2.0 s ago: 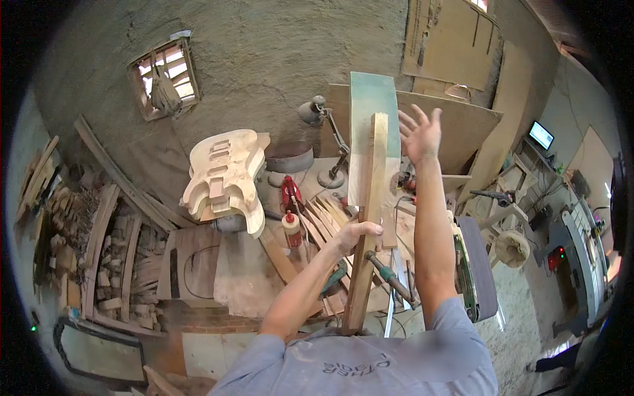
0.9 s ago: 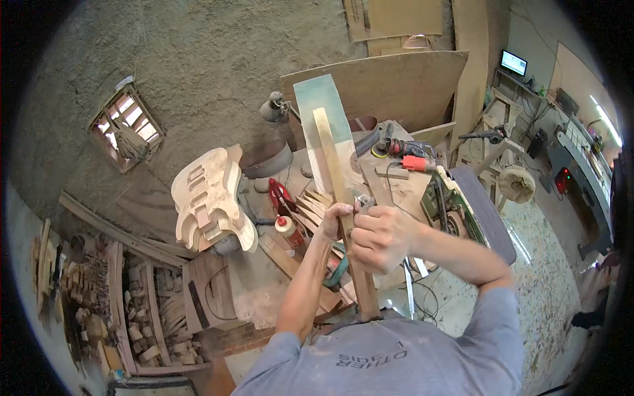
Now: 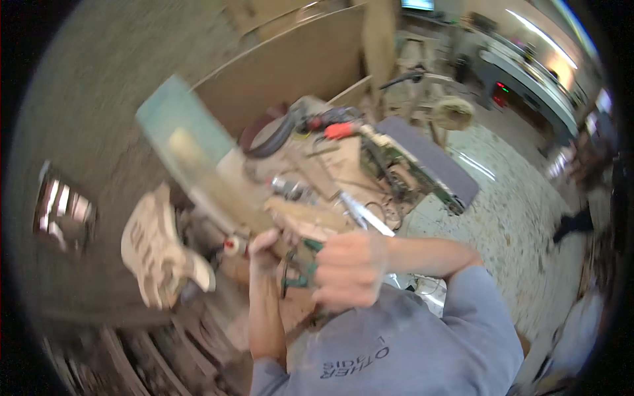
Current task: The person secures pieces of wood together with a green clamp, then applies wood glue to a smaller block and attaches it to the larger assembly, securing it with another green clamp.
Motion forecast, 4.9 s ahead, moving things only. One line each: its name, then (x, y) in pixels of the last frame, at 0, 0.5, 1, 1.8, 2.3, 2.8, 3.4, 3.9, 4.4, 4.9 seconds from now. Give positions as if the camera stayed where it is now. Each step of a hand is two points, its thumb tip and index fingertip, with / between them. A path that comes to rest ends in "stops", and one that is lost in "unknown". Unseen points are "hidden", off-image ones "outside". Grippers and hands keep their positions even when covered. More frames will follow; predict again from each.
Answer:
wooden guitar neck with headstock board: (238, 206) (231, 237) (230, 248) (205, 289) (212, 248) (222, 227) (250, 205) (266, 199) (271, 199) (274, 201)
green C-clamp: (309, 247) (310, 257) (311, 265) (319, 270) (297, 240) (265, 239) (275, 234) (282, 231) (288, 225) (290, 226)
left hand: (269, 236)/(280, 225) (257, 246)/(265, 249) (265, 266)/(266, 253) (298, 290)/(281, 286) (267, 244)/(259, 243) (250, 221)/(239, 224) (269, 209)/(248, 211) (278, 206)/(264, 209) (284, 209)/(271, 208) (289, 211)/(279, 210)
right hand: (320, 289)/(341, 281) (305, 262)/(309, 256) (329, 236)/(344, 242) (359, 228)/(372, 234) (313, 186)/(322, 193) (295, 294)/(285, 253) (305, 272)/(285, 249) (310, 261)/(288, 243) (312, 259)/(295, 243) (316, 260)/(299, 244)

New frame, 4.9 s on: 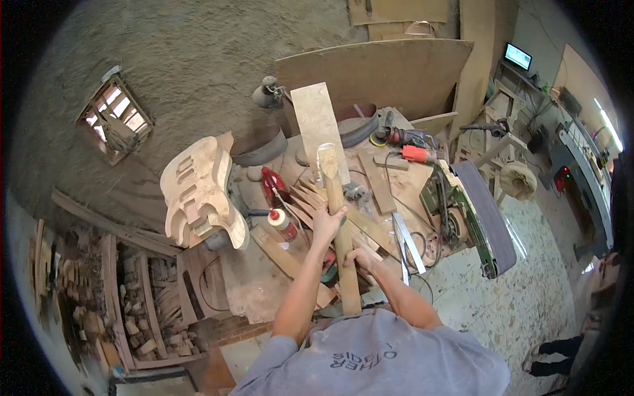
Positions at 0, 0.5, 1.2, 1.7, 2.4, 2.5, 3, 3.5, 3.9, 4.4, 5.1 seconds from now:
wooden guitar neck with headstock board: (334, 193) (335, 193) (341, 192) (354, 195) (320, 189) (320, 193) (275, 210) (212, 284) (214, 301) (283, 222) (285, 239)
green C-clamp: (339, 222) (340, 222) (346, 220) (349, 227) (328, 225) (328, 229) (307, 250) (260, 285) (265, 295) (288, 283) (275, 291)
green C-clamp: (329, 272) (329, 272) (329, 272) (329, 272) (329, 272) (329, 272) (329, 272) (329, 272) (329, 260) (386, 246) (394, 276)
left hand: (344, 208)/(335, 204) (345, 209)/(335, 207) (342, 210)/(334, 208) (329, 232)/(333, 231) (340, 208)/(342, 209) (340, 212)/(343, 212) (316, 237)/(309, 227) (265, 287)/(257, 277) (274, 304)/(265, 292) (307, 261)/(307, 253) (283, 281)/(300, 279)
right hand: (347, 264)/(337, 242) (344, 263)/(337, 256) (350, 261)/(341, 240) (352, 263)/(349, 262) (330, 256)/(327, 246) (329, 258)/(326, 247) (381, 254)/(378, 251) (334, 266)/(331, 260) (328, 283)/(322, 271) (389, 246)/(385, 245) (401, 275)/(395, 276)

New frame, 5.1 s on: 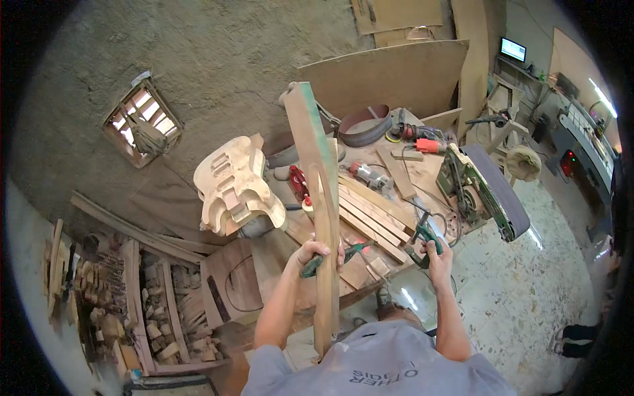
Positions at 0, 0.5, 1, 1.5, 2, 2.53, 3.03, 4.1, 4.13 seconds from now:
wooden guitar neck with headstock board: (325, 213) (349, 221) (358, 226) (345, 243) (346, 254) (353, 247) (359, 234) (346, 257) (346, 258)
green C-clamp: (317, 263) (334, 266) (347, 264) (339, 287) (342, 296) (350, 284) (345, 274) (329, 293) (330, 295)
green C-clamp: (425, 239) (398, 182) (398, 173) (394, 229) (395, 221) stops
small wooden block: (407, 155) (407, 155) (407, 155) (407, 155) (407, 155) (415, 172) (358, 198) (346, 230) (347, 231)
left hand: (325, 251)/(340, 251) (357, 251)/(359, 252) (368, 248)/(367, 250) (355, 272)/(354, 277) (358, 280)/(355, 285) (363, 266)/(355, 274) (364, 258)/(360, 266) (350, 278)/(349, 288) (348, 276)/(346, 286)
right hand: (430, 239)/(424, 244) (397, 189)/(396, 193) (393, 182)/(392, 188) (405, 216)/(395, 225) (412, 168)/(412, 162) (413, 171)/(426, 173) (372, 215)/(371, 200) (363, 217)/(364, 223) (364, 216)/(364, 223)

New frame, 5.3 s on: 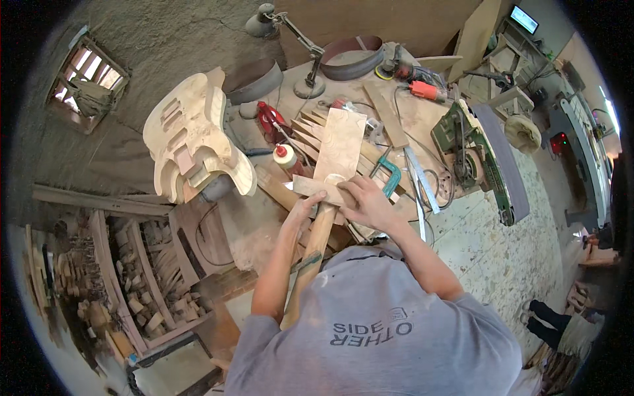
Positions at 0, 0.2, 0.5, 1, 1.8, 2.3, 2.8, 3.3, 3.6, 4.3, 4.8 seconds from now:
green C-clamp: (388, 175) (388, 175) (381, 187) (380, 192) (442, 165) (425, 208) (435, 199) (399, 188) (394, 188) (388, 193) (385, 187)
right hand: (344, 209)/(343, 185) (346, 207)/(345, 184) (387, 171)/(391, 161) (395, 166)/(390, 160) (456, 168)/(460, 168) (458, 201)/(462, 201) (446, 198)/(454, 198) (420, 175)/(427, 177) (415, 172)/(416, 176) (403, 182)/(392, 171) (389, 194)/(393, 185)

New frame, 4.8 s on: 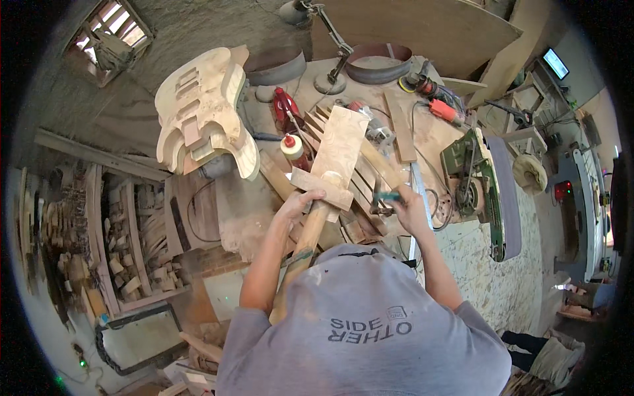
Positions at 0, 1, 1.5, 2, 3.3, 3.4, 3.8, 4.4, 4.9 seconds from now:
green C-clamp: (384, 198) (357, 180) (385, 207) (381, 208) (432, 176) (413, 208) (423, 184) (423, 185) (414, 210)
right hand: (387, 206)/(393, 197) (361, 185)/(365, 178) (406, 198)/(402, 200) (410, 205)/(414, 199) (448, 196)/(455, 200) (451, 192)/(458, 196) (452, 201)/(458, 205) (452, 197)/(459, 201) (448, 191)/(455, 195)

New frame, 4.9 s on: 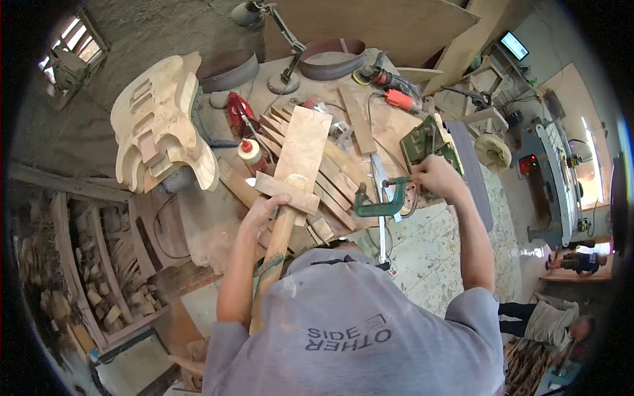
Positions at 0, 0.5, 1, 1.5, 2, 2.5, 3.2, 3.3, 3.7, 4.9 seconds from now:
green C-clamp: (380, 202) (362, 194) (359, 187) (355, 180) (325, 186) (316, 186) (313, 182) (313, 180) (306, 182) (311, 185)
right hand: (414, 180)/(421, 183) (397, 182)/(405, 183) (377, 175)/(372, 166) (358, 184)/(362, 167) (329, 190)/(318, 175) (323, 191)/(310, 178) (305, 189)/(305, 176) (304, 185)/(306, 173) (303, 187)/(310, 174) (301, 191)/(306, 180)

